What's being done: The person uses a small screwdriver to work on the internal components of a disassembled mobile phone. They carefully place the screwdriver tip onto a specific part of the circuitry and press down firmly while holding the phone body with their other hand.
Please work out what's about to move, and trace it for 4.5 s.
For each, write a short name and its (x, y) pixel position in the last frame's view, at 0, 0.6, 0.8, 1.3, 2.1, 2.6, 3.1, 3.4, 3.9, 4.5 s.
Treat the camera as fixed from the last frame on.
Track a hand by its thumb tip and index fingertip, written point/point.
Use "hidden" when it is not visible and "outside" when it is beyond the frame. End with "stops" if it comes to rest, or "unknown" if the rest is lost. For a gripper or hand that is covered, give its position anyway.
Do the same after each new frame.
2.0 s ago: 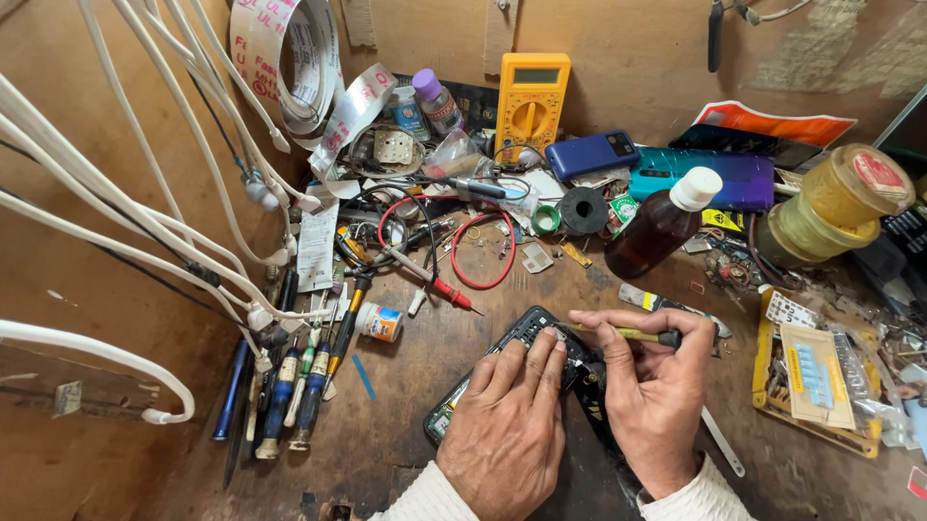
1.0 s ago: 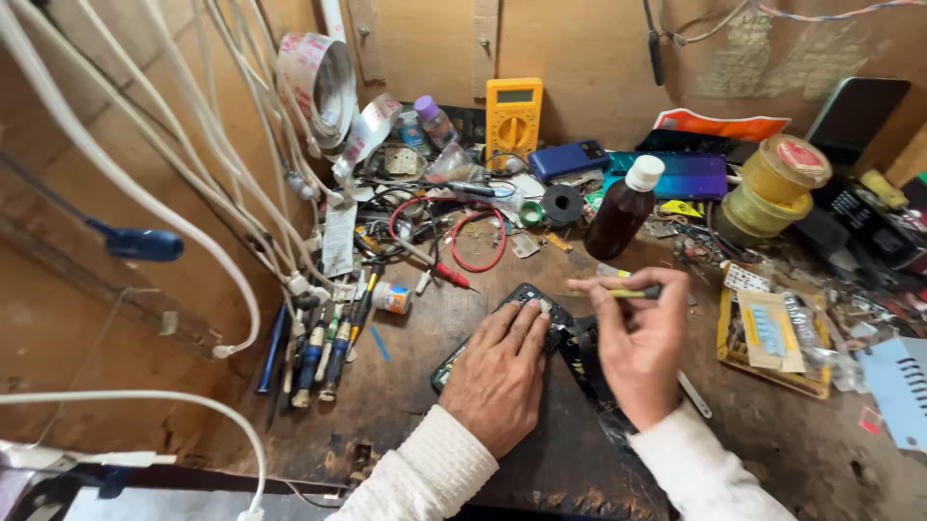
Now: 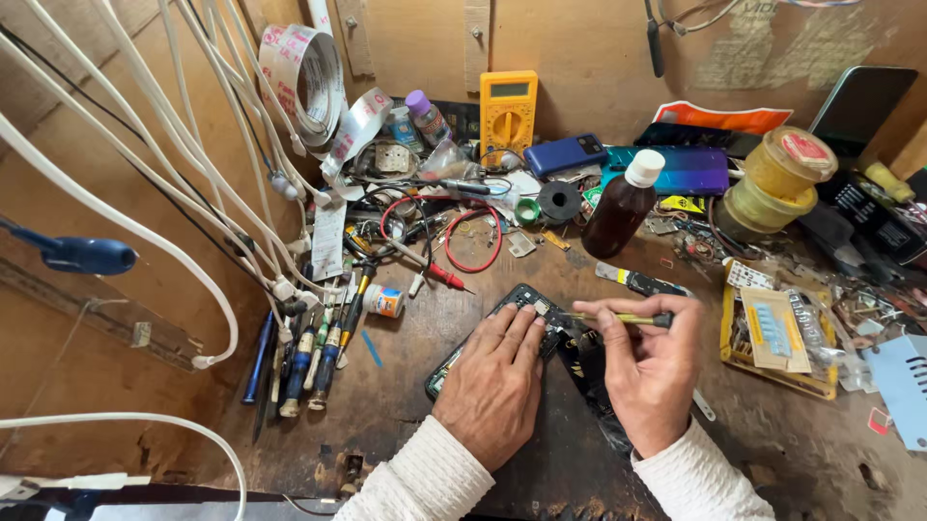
small yellow screwdriver with black cap: (620, 318) (614, 325) (601, 332) (590, 326) (581, 327) stops
left hand: (536, 366)/(534, 316) (522, 387)/(512, 330) (522, 387)/(509, 330) (520, 386)/(508, 327) (516, 383)/(507, 329) (518, 384)/(508, 327) (517, 382)/(507, 325) (513, 380)/(507, 326) (519, 402)/(499, 333) (542, 411)/(514, 340)
right hand: (604, 312)/(636, 308) (603, 319)/(635, 320) (585, 330)/(617, 324) (574, 325)/(604, 318) (568, 321)/(595, 322) stops

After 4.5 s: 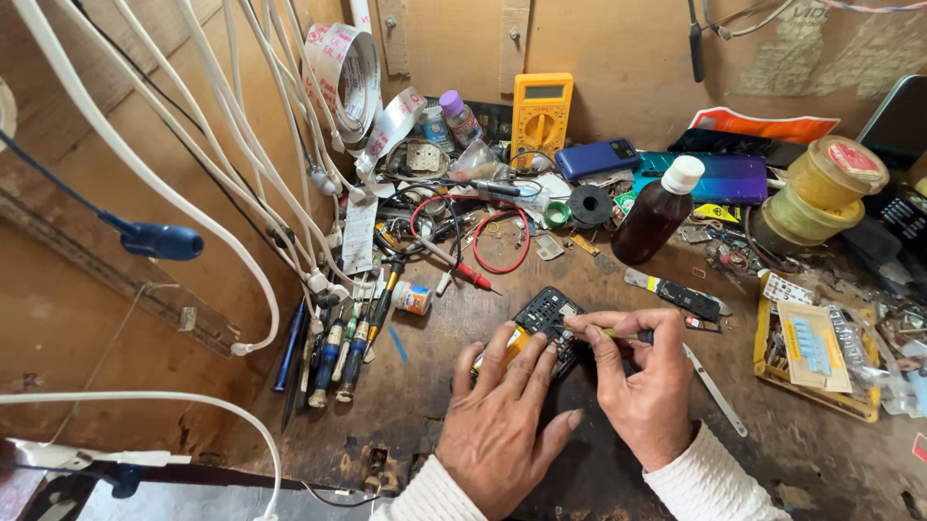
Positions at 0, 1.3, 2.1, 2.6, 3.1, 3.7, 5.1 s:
small yellow screwdriver with black cap: (608, 333) (619, 326) (758, 311) (678, 304) (645, 295) (564, 320) (547, 300)
opened black phone with exposed circuitry and battery: (521, 350) (520, 349) (529, 350) (527, 355) (521, 354) (514, 357) (504, 360)
left hand: (571, 415)/(544, 343) (554, 406)/(545, 345) (546, 402)/(555, 347) (543, 408)/(552, 349) (538, 417)/(543, 349) (534, 422)/(540, 350) (535, 436)/(541, 358)
right hand: (593, 326)/(625, 326) (602, 320)/(635, 316) (731, 315)/(730, 310) (650, 316)/(669, 294) (632, 303)/(644, 292) (550, 328)/(561, 320) (538, 330)/(540, 314)

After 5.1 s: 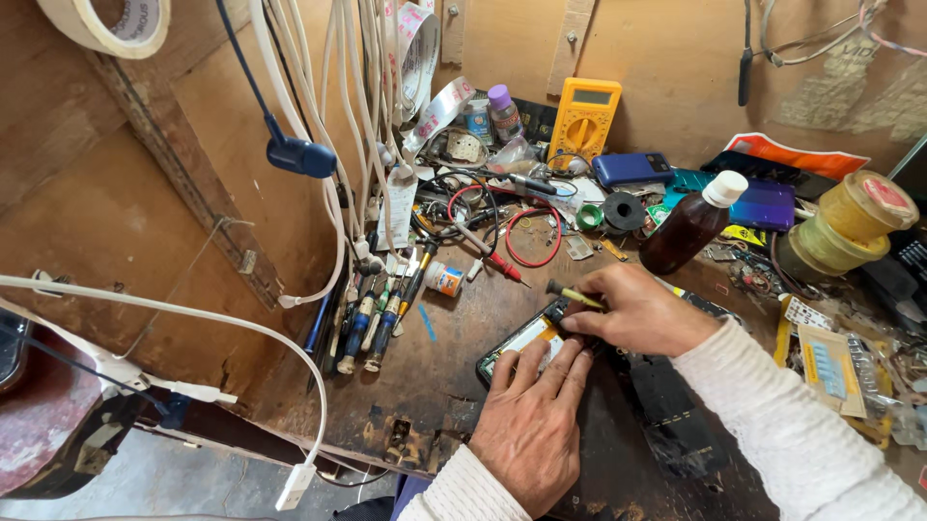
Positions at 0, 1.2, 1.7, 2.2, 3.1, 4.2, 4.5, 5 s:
small yellow screwdriver with black cap: (582, 298) (638, 313) (635, 316) (634, 318) (621, 319) (601, 296) stops
right hand: (571, 325)/(573, 311) (617, 314)/(663, 272) (613, 318)/(656, 277) (612, 319)/(655, 279) (603, 320)/(633, 287) (580, 304)/(610, 273) (580, 302)/(613, 272) (586, 307)/(602, 278)

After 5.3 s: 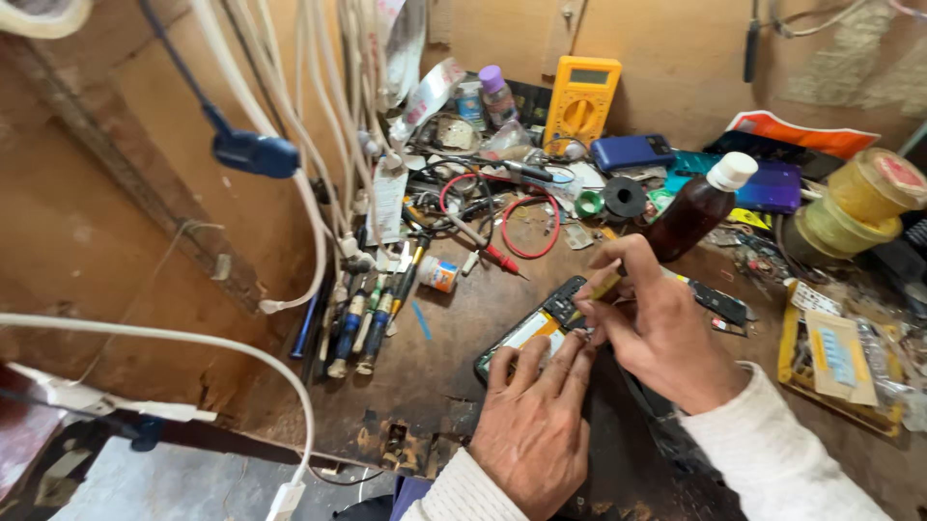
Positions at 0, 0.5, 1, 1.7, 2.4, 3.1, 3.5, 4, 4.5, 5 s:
small yellow screwdriver with black cap: (597, 288) (611, 293) (604, 288) (609, 288) (611, 289) (703, 335) (665, 336) (663, 339) (673, 341) (722, 348)
opened black phone with exposed circuitry and battery: (545, 339) (547, 340) (550, 337) (551, 337) (552, 337) (572, 352) (567, 352) (567, 348) (567, 342) (574, 342)
left hand: (575, 426)/(579, 345) (577, 422)/(582, 346) (579, 424)/(584, 345) (581, 425)/(586, 344) (582, 424)/(586, 343) (574, 395)/(540, 317) (575, 396)/(537, 314) (571, 395)/(532, 311) (570, 395)/(531, 307) (599, 387)/(538, 293)
right hand: (583, 304)/(599, 270) (582, 300)/(615, 266) (589, 312)/(601, 269) (592, 308)/(605, 266) (585, 302)/(608, 263) (687, 330)/(682, 324) (648, 331)/(649, 323) (645, 334)/(652, 330) (645, 337)/(652, 339) (715, 338)/(706, 334)

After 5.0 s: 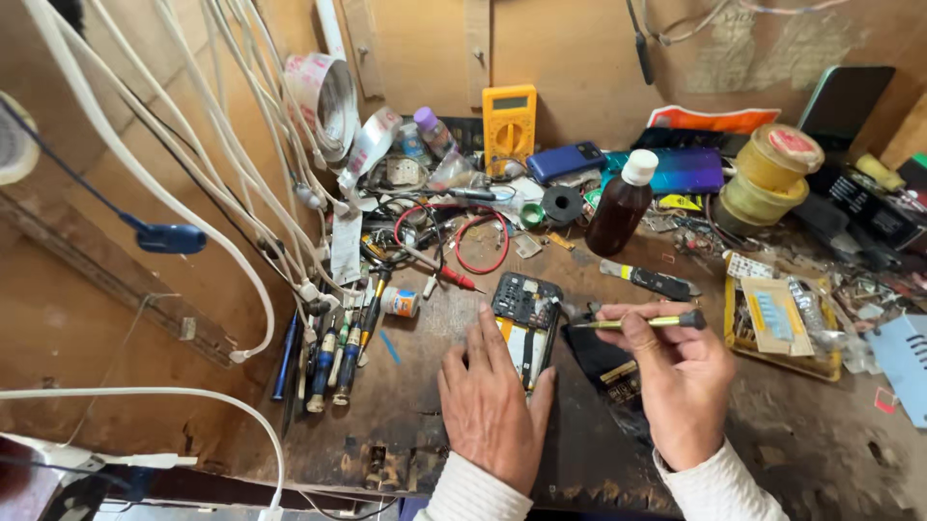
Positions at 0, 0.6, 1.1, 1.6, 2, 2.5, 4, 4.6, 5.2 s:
small yellow screwdriver with black cap: (642, 323) (624, 307) (609, 286) (606, 286) (606, 292) (604, 292) (605, 299) (600, 301) (610, 302)
opened black phone with exposed circuitry and battery: (517, 339) (521, 333) (518, 325) (519, 318) stops
left hand: (547, 376)/(477, 301) (567, 376)/(534, 311) (557, 378)/(533, 313) (555, 373)/(535, 313) (555, 361)/(532, 300) (563, 364)/(547, 307) (548, 368)/(542, 316) stops
right hand: (634, 315)/(627, 312) (611, 305)/(645, 276) (598, 286)/(624, 265) (594, 283)/(621, 270) (595, 287)/(620, 278) (592, 290)/(619, 277) (595, 298)/(622, 289) (590, 300)/(617, 294) (601, 301)/(631, 294)

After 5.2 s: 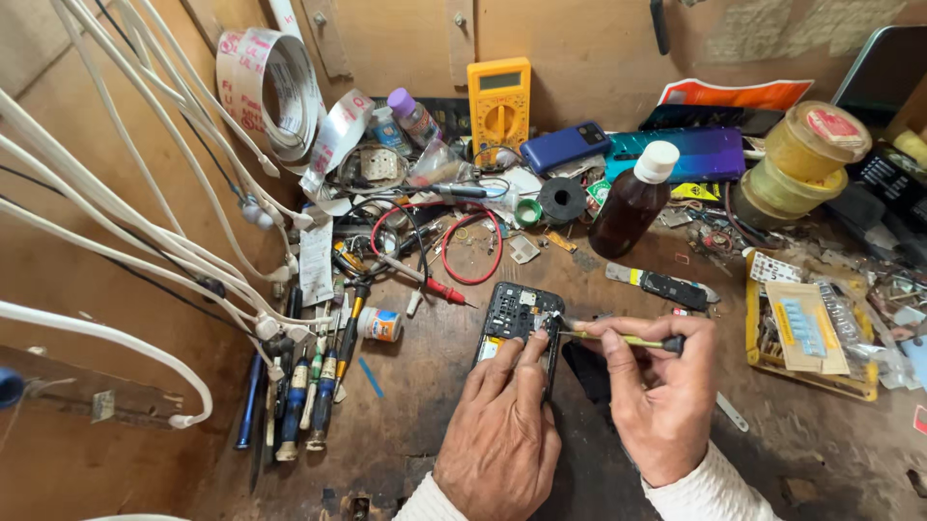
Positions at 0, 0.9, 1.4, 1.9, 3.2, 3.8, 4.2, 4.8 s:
small yellow screwdriver with black cap: (623, 340) (626, 335) (618, 333) (615, 333) (580, 339) (541, 316) (539, 318) (541, 330)
opened black phone with exposed circuitry and battery: (516, 355) (516, 357) (514, 358) (518, 359) (509, 370) (502, 377) stops
left hand: (543, 417)/(540, 355) (554, 423)/(545, 360) (558, 428)/(547, 363) (528, 419)/(522, 367) (512, 433)/(469, 346) (496, 421)/(466, 361) (492, 424)/(460, 358) (492, 428)/(459, 354)
right hand: (611, 338)/(648, 331) (613, 333)/(649, 329) (601, 329)/(637, 324) (601, 328)/(637, 326) (565, 339)/(597, 334) (525, 315)/(554, 303) (522, 317)/(553, 314) (525, 332)/(554, 321)

